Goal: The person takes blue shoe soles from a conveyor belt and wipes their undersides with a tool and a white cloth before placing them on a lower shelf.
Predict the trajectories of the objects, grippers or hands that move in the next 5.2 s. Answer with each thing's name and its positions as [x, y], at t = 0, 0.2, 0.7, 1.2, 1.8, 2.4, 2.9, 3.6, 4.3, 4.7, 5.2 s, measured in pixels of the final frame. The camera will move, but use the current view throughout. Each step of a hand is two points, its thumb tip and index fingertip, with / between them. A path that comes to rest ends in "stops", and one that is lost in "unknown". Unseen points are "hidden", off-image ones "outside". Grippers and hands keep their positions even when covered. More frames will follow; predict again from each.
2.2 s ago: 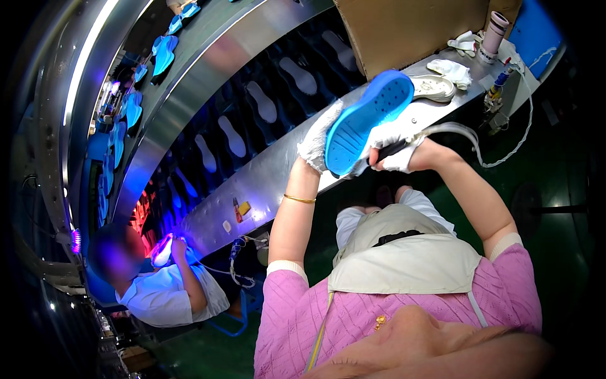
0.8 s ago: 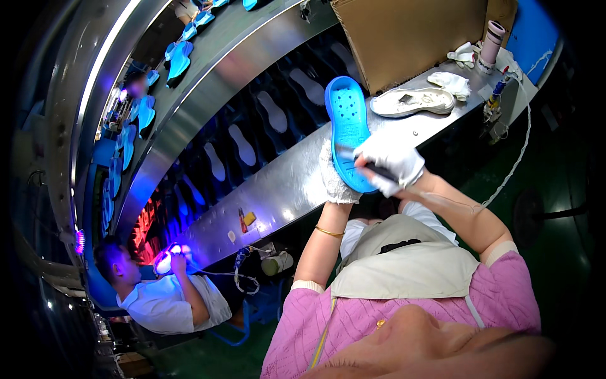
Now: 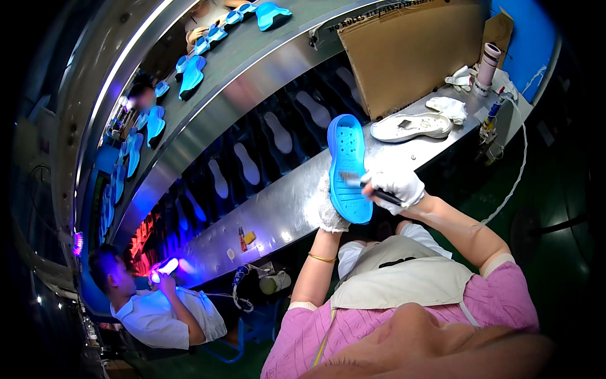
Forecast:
black-handled brush with hose: [381, 193] [396, 159] [402, 178] [404, 187] [401, 196] [413, 176] [412, 180] [374, 197] [392, 216] [402, 208] [390, 206]
blue shoe sole: [348, 169] [345, 172] [283, 130] [241, 41] stops
blue shoe sole: [192, 74] [192, 74] [192, 74] [192, 74] [190, 73] [147, 123] [330, 244] [370, 212] [358, 218] [357, 196] [321, 171]
left hand: [321, 176]/[347, 165] [319, 177]/[350, 167] [245, 145]/[297, 121] [205, 76]/[196, 59] [189, 101]/[191, 83] [126, 130]/[140, 114] [296, 194]/[332, 182] [327, 194]/[362, 174] [312, 195]/[356, 184] [325, 196]/[362, 181] [294, 188]/[331, 150]
right hand: [371, 197]/[370, 191] [380, 169]/[382, 160] [396, 177]/[393, 176] [396, 195]/[391, 183] [394, 199]/[393, 196] [403, 183]/[403, 175] [401, 184]/[403, 169] [365, 197]/[365, 184] [376, 222]/[381, 216] [388, 214]/[392, 208] [377, 215]/[375, 210]

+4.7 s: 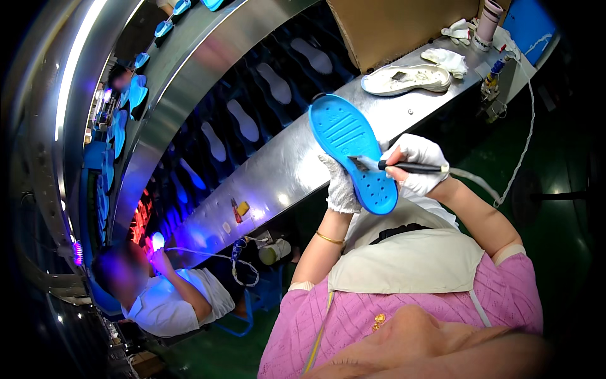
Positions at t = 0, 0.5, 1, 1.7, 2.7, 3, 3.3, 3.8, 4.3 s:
black-handled brush with hose: [405, 167] [392, 165] [394, 152] [397, 141] [407, 125] [391, 156] [386, 166] [396, 144] [400, 148]
blue shoe sole: [354, 154] [311, 132] [314, 117] [356, 121] [352, 146] [368, 152] [358, 145] [342, 142] [327, 108]
left hand: [319, 156]/[358, 137] [283, 151]/[321, 105] [274, 147]/[323, 92] [348, 94]/[358, 98] [317, 128]/[354, 123] [338, 135]/[366, 124] [321, 130]/[350, 115] [298, 134]/[329, 114] [296, 136]/[327, 106]
right hand: [390, 173]/[395, 167] [378, 176]/[375, 169] [382, 165]/[384, 156] [383, 161]/[380, 157] [388, 133]/[395, 125] [378, 152]/[378, 147] [374, 162]/[372, 155] [380, 153]/[380, 147] [380, 157]/[381, 149]

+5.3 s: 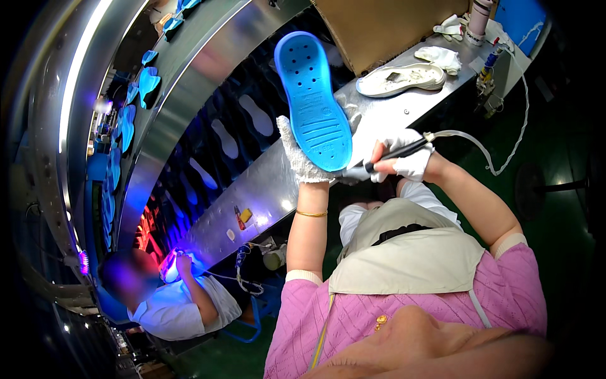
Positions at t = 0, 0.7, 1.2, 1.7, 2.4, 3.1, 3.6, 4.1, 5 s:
black-handled brush with hose: [395, 154] [385, 134] [404, 121] [383, 159] [390, 78] [375, 139] [394, 152] [410, 134] [402, 162]
blue shoe sole: [312, 102] [358, 123] [360, 133] [332, 114] [347, 134] [320, 132] [260, 97] [185, 17] [185, 17]
blue shoe sole: [149, 84] [149, 84] [149, 84] [149, 84] [149, 84] [149, 84] [149, 84] [149, 84] [198, 217]
left hand: [279, 121]/[319, 95] [333, 108]/[352, 114] [336, 108]/[359, 119] [305, 127]/[335, 111] [314, 141]/[355, 123] [291, 144]/[328, 128] [215, 113]/[269, 83] [171, 44]/[165, 38] [125, 197]/[152, 205]
right hand: [376, 172]/[375, 166] [379, 159]/[372, 152] [401, 144]/[396, 138] [362, 174]/[364, 168] [367, 86]/[371, 85] [365, 140]/[361, 137] [381, 156]/[377, 155] [387, 146]/[390, 134] [387, 168]/[391, 161]

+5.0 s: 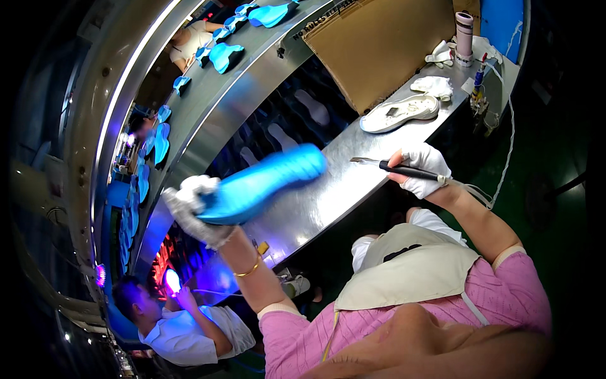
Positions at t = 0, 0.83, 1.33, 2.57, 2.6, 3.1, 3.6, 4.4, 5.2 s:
black-handled brush with hose: [403, 170] [377, 166] [378, 195] [380, 199] [380, 194] [386, 183] [384, 183] [392, 159] [383, 185]
blue shoe sole: [259, 186] [366, 199] [360, 201] [305, 176] [303, 177] [313, 162] [350, 159] [325, 157] [364, 192]
left hand: [172, 194]/[197, 204] [320, 193]/[347, 168] [318, 191]/[347, 173] [282, 202]/[306, 156] [281, 202]/[306, 155] [283, 188]/[328, 140] [336, 133]/[355, 141] [306, 141]/[332, 143] [337, 177]/[363, 166]
right hand: [392, 176]/[395, 169] [360, 174]/[364, 165] [366, 199]/[366, 191] [367, 215]/[366, 209] [368, 209]/[367, 204] [376, 197]/[375, 191] [376, 198]/[372, 195] [384, 177]/[382, 173] [372, 183]/[370, 171]

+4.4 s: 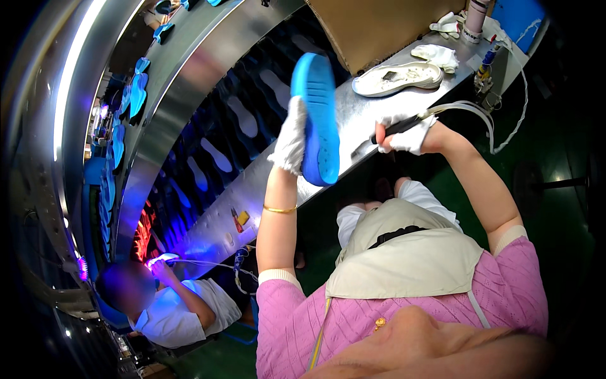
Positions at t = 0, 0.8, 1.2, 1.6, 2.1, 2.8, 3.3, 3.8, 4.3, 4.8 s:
black-handled brush with hose: [396, 128] [384, 156] [383, 161] [390, 143] [387, 159] [379, 160] [374, 167] [382, 149] [385, 143] [385, 134]
blue shoe sole: [317, 119] [359, 160] [343, 149] [334, 146] [312, 120] [303, 114] [321, 110] [350, 131] [351, 132] [338, 138]
left hand: [295, 100]/[325, 103] [329, 143]/[358, 131] [309, 136]/[337, 121] [289, 148]/[324, 121] [280, 154]/[312, 120] [270, 141]/[301, 108] [280, 119]/[319, 104] [326, 119]/[344, 121] [322, 119]/[353, 121] [301, 135]/[349, 132]
right hand: [385, 147]/[383, 142] [371, 153]/[370, 139] [371, 169]/[364, 154] [374, 155]/[373, 145] [365, 170]/[363, 161] [361, 170]/[357, 162] [363, 176]/[361, 170] [374, 176]/[365, 171] [371, 162]/[368, 153] [372, 133]/[372, 126]

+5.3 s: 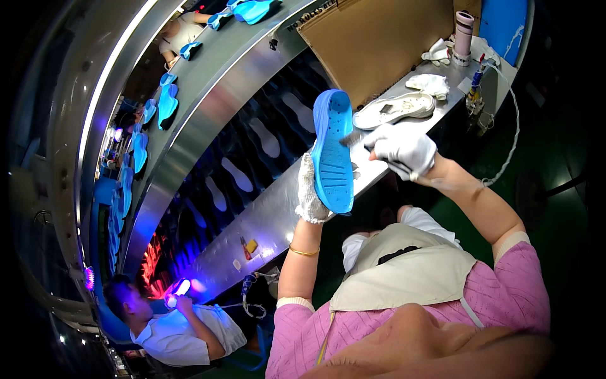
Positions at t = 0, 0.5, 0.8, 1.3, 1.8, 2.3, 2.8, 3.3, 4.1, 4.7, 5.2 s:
black-handled brush with hose: [386, 154] [403, 164] [409, 156] [411, 171] [407, 184] [398, 175] [378, 183] [374, 228] [376, 200] [378, 183] [380, 185]
blue shoe sole: [332, 152] [202, 47] [206, 47] [206, 47] [206, 47] [206, 47] [206, 47] hidden hidden hidden hidden
blue shoe sole: [168, 104] [168, 104] [168, 104] [171, 101] [252, 201] [346, 225] [360, 204] [345, 213] [310, 179] [290, 170] [327, 151]
left hand: [306, 157]/[341, 149] [176, 71]/[200, 45] [191, 59]/[186, 51] [179, 111]/[168, 111] [170, 187]/[190, 207] [303, 194]/[352, 180] [308, 189]/[341, 169] [298, 192]/[343, 171] [283, 196]/[313, 159] [262, 204]/[297, 146] [297, 165]/[334, 140]
right hand: [382, 159]/[377, 156] [390, 167]/[389, 166] [399, 158]/[397, 155] [398, 171]/[397, 165] [396, 187]/[397, 182] [380, 184]/[385, 174] [359, 196]/[360, 187] [362, 228]/[361, 222] [361, 212]/[362, 204] [362, 195]/[363, 189] [372, 202]/[372, 196]

